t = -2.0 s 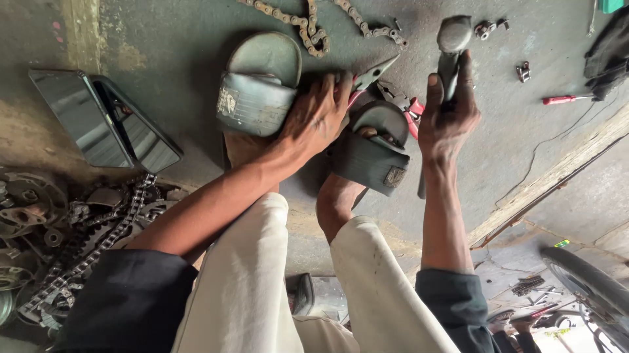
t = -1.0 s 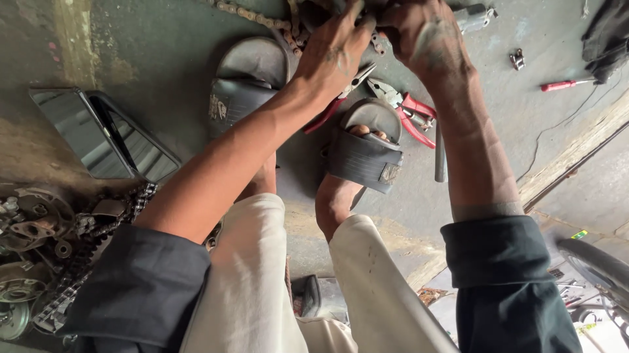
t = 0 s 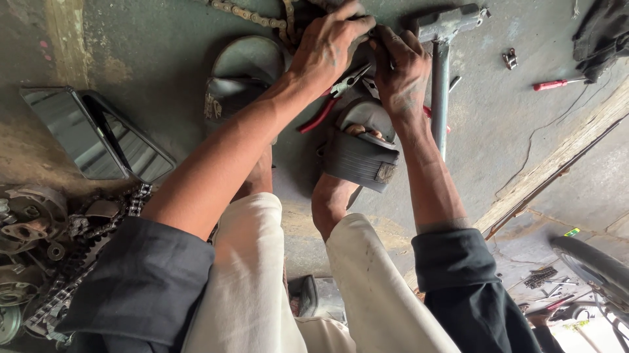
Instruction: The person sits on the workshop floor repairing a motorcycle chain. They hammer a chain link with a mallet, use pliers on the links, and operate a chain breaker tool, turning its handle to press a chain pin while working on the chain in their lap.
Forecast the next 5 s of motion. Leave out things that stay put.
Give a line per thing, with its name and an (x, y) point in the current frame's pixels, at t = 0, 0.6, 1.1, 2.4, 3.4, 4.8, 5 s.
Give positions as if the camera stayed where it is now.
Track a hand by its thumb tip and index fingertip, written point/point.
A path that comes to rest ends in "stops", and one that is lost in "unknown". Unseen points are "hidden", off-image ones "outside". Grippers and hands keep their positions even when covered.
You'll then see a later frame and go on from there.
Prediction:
left hand: (358, 33)/(370, 19) (360, 33)/(370, 19) (360, 33)/(371, 18) (349, 36)/outside (361, 42)/outside (357, 25)/outside (366, 32)/(375, 12)
right hand: (374, 40)/(379, 26) (374, 37)/(375, 23) (375, 39)/(377, 21) (384, 29)/(375, 25) (385, 26)/(385, 10) (384, 26)/(390, 14) (387, 24)/(391, 13)

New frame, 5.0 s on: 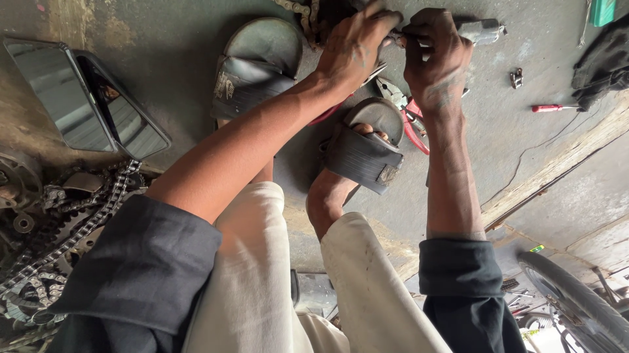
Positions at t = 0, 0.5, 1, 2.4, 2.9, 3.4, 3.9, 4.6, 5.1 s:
steel hammer: (478, 34) (478, 34) (478, 34) (478, 34) (478, 34) (478, 34) (478, 34) (450, 60) (418, 72)
small metal chain pin: (401, 32) (417, 31) hidden (386, 25) (386, 28) hidden hidden hidden hidden
left hand: (385, 35)/(397, 16) (387, 33)/(394, 19) (387, 35)/(392, 17) (376, 26)/outside (372, 31)/outside (382, 30)/outside (389, 33)/outside (385, 36)/outside (387, 35)/outside
right hand: (410, 31)/(416, 20) (428, 29)/(426, 31) (406, 48)/(405, 51) (395, 30)/(409, 10) (393, 32)/(415, 7) (397, 30)/(415, 7) (405, 37)/(414, 20) (449, 71)/(464, 59) (420, 73)/(423, 59)

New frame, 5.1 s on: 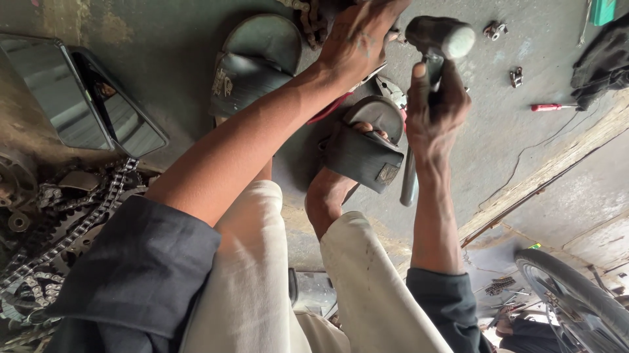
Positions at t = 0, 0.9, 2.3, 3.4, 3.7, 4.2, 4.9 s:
left hand: (391, 31)/outside (384, 31)/outside (387, 28)/(404, 0) (379, 25)/(389, 5) (374, 22)/(391, 8) (362, 23)/(392, 8) (367, 28)/(390, 14)
right hand: (425, 70)/(426, 57) (419, 67)/(419, 72) (425, 62)/(435, 42) (413, 69)/(419, 50) (409, 67)/(421, 46) (406, 67)/(413, 51) (409, 70)/(415, 53)

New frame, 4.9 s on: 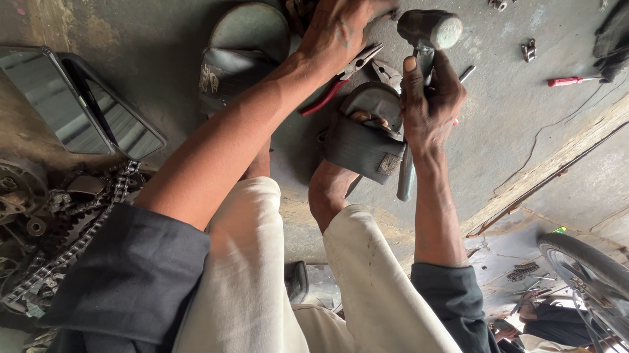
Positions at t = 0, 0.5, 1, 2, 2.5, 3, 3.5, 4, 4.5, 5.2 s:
steel hammer: (424, 57) (422, 56) (422, 54) (443, 59) (426, 52) (421, 53) (417, 54) (418, 57) (418, 58) (423, 61)
left hand: (366, 20)/(390, 3) (384, 24)/(389, 9) (382, 26)/(383, 8) (389, 22)/(395, 5) (392, 22)/(390, 10) (389, 22)/(389, 9) (393, 25)/outside stops
right hand: (407, 61)/(415, 43) (404, 57)/(411, 57) (407, 58)/(410, 62) (428, 61)/(428, 59) (411, 51)/(431, 31) (404, 53)/(413, 54) (400, 54)/(408, 57) (407, 61)/(415, 50) (402, 63)/(413, 47) (415, 66)/(416, 63)

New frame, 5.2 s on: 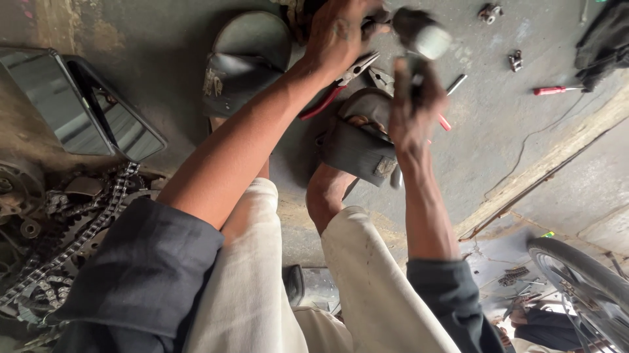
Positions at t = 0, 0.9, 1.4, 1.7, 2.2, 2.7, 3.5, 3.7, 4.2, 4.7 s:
steel hammer: (417, 62) (414, 57) (415, 55) (414, 56) (419, 57) (405, 68) (406, 64) (416, 67) (432, 64) (422, 58)
left hand: (387, 28)/(375, 2) (387, 29)/(377, 16) (394, 38)/(384, 10) (388, 28)/(378, 16) (389, 23)/(379, 9) (381, 30)/(376, 15) (364, 19)/(372, 3) (394, 27)/(382, 3) (393, 26)/outside (388, 26)/(378, 12)
right hand: (410, 67)/(410, 65) (399, 59)/(399, 58) (402, 58)/(404, 48) (401, 60)/(407, 46) (410, 61)/(402, 50) (397, 72)/(392, 62) (399, 66)/(402, 49) (412, 69)/(412, 60) (422, 65)/(414, 56) (405, 62)/(398, 62)

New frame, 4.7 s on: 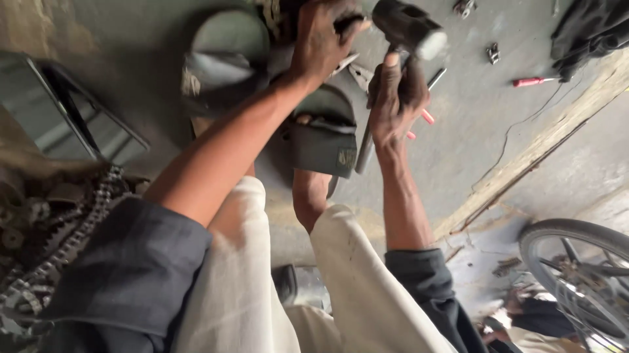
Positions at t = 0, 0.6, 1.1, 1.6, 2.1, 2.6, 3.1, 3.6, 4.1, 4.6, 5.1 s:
steel hammer: (401, 56) (401, 69) (409, 55) (449, 69) (438, 69) (442, 74) (442, 74) (442, 74) (437, 71) (398, 61) (391, 58)
rusty motorcycle chain: (272, 14) (277, 13) (275, 16) (277, 6) (277, 11) (275, 12) (334, 23) (269, 8) (277, 14) stops
left hand: (365, 25)/(355, 11) (372, 28)/(361, 7) (368, 29)/(357, 15) (365, 43)/outside (353, 27)/(360, 17) (357, 30)/(355, 30) (301, 1)/outside (327, 25)/(336, 15) (340, 28)/(337, 17) (342, 25)/(334, 25) (343, 27)/(343, 21)
right hand: (384, 60)/(377, 60) (395, 66)/(386, 57) (394, 54)/(383, 64) (440, 67)/(455, 54) (436, 48)/(460, 31) (372, 32)/(368, 25) (369, 41)/(367, 34) (380, 28)/(374, 32) (428, 65)/(478, 54) (387, 55)/(390, 52) (381, 57)/(378, 50)

